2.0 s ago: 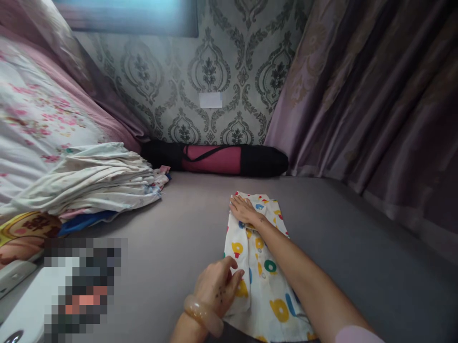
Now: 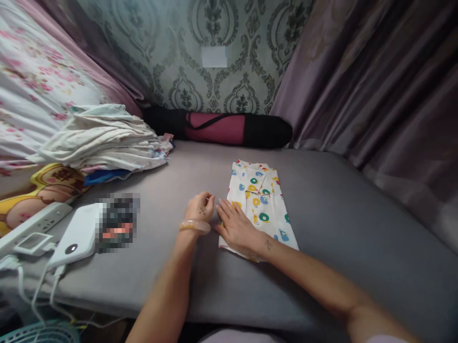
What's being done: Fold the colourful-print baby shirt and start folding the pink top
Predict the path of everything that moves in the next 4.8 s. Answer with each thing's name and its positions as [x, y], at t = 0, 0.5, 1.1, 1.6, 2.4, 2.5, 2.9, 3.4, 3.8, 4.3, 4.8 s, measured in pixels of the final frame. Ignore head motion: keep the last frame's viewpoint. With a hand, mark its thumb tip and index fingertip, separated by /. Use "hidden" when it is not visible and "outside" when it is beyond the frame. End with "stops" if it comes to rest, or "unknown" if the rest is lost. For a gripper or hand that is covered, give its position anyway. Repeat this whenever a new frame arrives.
white baby shirt with colourful print: [257, 207] [257, 207] [257, 207] [257, 207] [257, 207] [257, 207] [262, 211] [260, 211] [262, 207] [258, 193] [257, 193]
left hand: [212, 197]/[213, 200] [234, 210]/[234, 213] [244, 224]/[245, 226] [229, 215]/[225, 212] [225, 218]/[236, 218] [225, 218]/[236, 220] [230, 229]/[241, 226] [225, 224]/[242, 226] [236, 225]/[242, 222] [235, 199]/[229, 196] [229, 200]/[232, 194]
right hand: [214, 232]/[215, 210] [249, 219]/[239, 214] [260, 197]/[258, 186] [293, 219]/[291, 219] [297, 228]/[283, 220] [296, 228]/[282, 221] [295, 227]/[286, 219] [295, 227]/[281, 218] [290, 229]/[278, 222] [284, 206]/[284, 200] [288, 206]/[284, 197]

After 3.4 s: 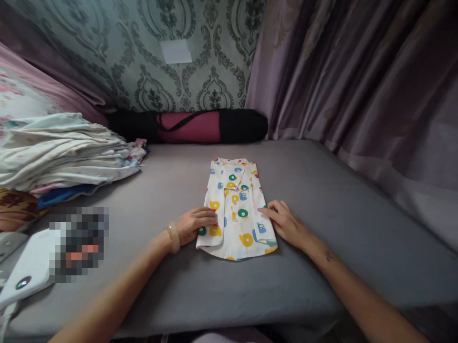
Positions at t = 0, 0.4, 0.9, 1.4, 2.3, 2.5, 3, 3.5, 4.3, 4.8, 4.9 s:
white baby shirt with colourful print: [235, 207] [236, 203] [236, 188] [235, 189] [235, 186] stops
left hand: [202, 226]/[219, 225] [210, 226]/[218, 221] [212, 198]/[207, 196] [206, 200]/[209, 194] [199, 203]/[210, 199] [196, 204]/[207, 199] [192, 199]/[200, 195] [203, 200]/[210, 195] [220, 212]/[225, 211] [218, 208]/[222, 200] [212, 208]/[220, 199]
right hand: [271, 218]/[257, 211] [265, 221]/[255, 215] [261, 198]/[263, 192] [265, 198]/[261, 189] [225, 199]/[222, 187] [223, 202]/[221, 189] [204, 203]/[203, 190] [218, 199]/[216, 185] [236, 213]/[232, 194] [265, 204]/[249, 193] [267, 203]/[250, 192]

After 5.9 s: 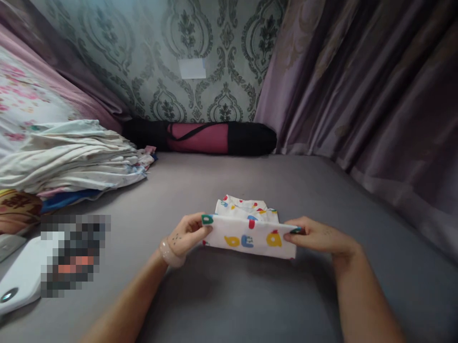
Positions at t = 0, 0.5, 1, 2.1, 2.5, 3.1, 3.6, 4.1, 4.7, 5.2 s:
white baby shirt with colourful print: [248, 229] [249, 220] stops
left hand: [214, 229]/[213, 230] [220, 204]/[221, 207] [220, 202]/[220, 205] [239, 229]/[231, 207] [224, 209]/[225, 202] [212, 204]/[219, 200] [206, 204]/[214, 199] [209, 203]/[215, 199] [224, 211]/[226, 201] [227, 202]/[222, 197]
right hand: [283, 238]/[275, 240] [273, 208]/[270, 211] [274, 207]/[276, 212] [250, 216]/[255, 203] [257, 210]/[262, 197] [236, 210]/[240, 198] [225, 209]/[230, 197] [213, 211]/[216, 199] [261, 208]/[261, 200] [269, 205]/[270, 205]

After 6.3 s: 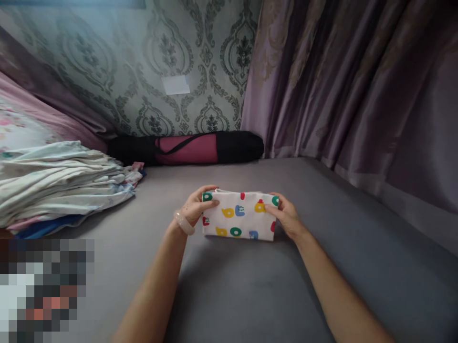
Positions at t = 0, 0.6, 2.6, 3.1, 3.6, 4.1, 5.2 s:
white baby shirt with colourful print: [240, 215] [233, 230] [234, 229] [234, 229] [243, 223] [293, 201] [323, 190]
left hand: [219, 202]/[218, 190] [207, 220]/[212, 214] [205, 216]/[201, 217] [215, 220]/[208, 217] [231, 204]/[222, 199] [268, 197]/[264, 195] [279, 202]/[274, 205]
right hand: [266, 205]/[267, 197] [262, 211]/[254, 208] [212, 220]/[208, 212] [260, 224]/[266, 227] [267, 225]/[268, 220] [317, 191]/[314, 184] unknown

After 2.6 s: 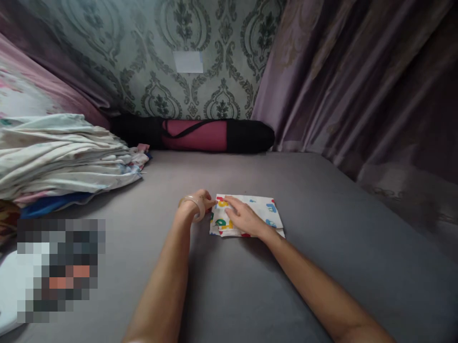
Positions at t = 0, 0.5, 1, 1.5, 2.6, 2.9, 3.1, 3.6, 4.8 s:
white baby shirt with colourful print: [247, 216] [247, 217] [260, 211] [305, 194] [330, 186] [335, 185] [335, 184] [327, 180] [327, 180]
left hand: [216, 203]/[212, 203] [226, 207]/[218, 204] [249, 192]/[237, 187] [279, 189]/[275, 186] [289, 195]/[283, 197] [286, 196]/[285, 197] [286, 197]/[285, 197] [288, 197]/[286, 197] [273, 193]/[275, 191]
right hand: [227, 207]/[221, 198] [271, 214]/[276, 217] [278, 215]/[280, 210] [329, 186]/[326, 179] unknown

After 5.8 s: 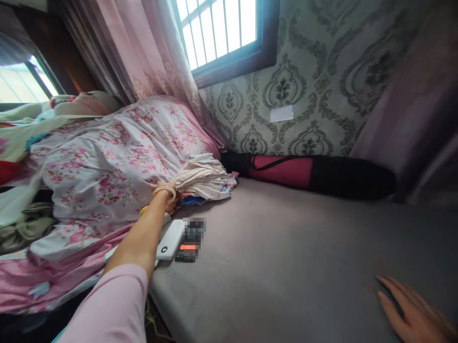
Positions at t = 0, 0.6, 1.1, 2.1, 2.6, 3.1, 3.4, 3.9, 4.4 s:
pale pink baby top: [208, 171] [228, 166] [321, 338] outside [344, 317] [376, 335] [372, 327] [348, 290] [346, 279]
right hand: [380, 298]/[375, 269] [383, 292]/[373, 279] outside/[397, 325] unknown

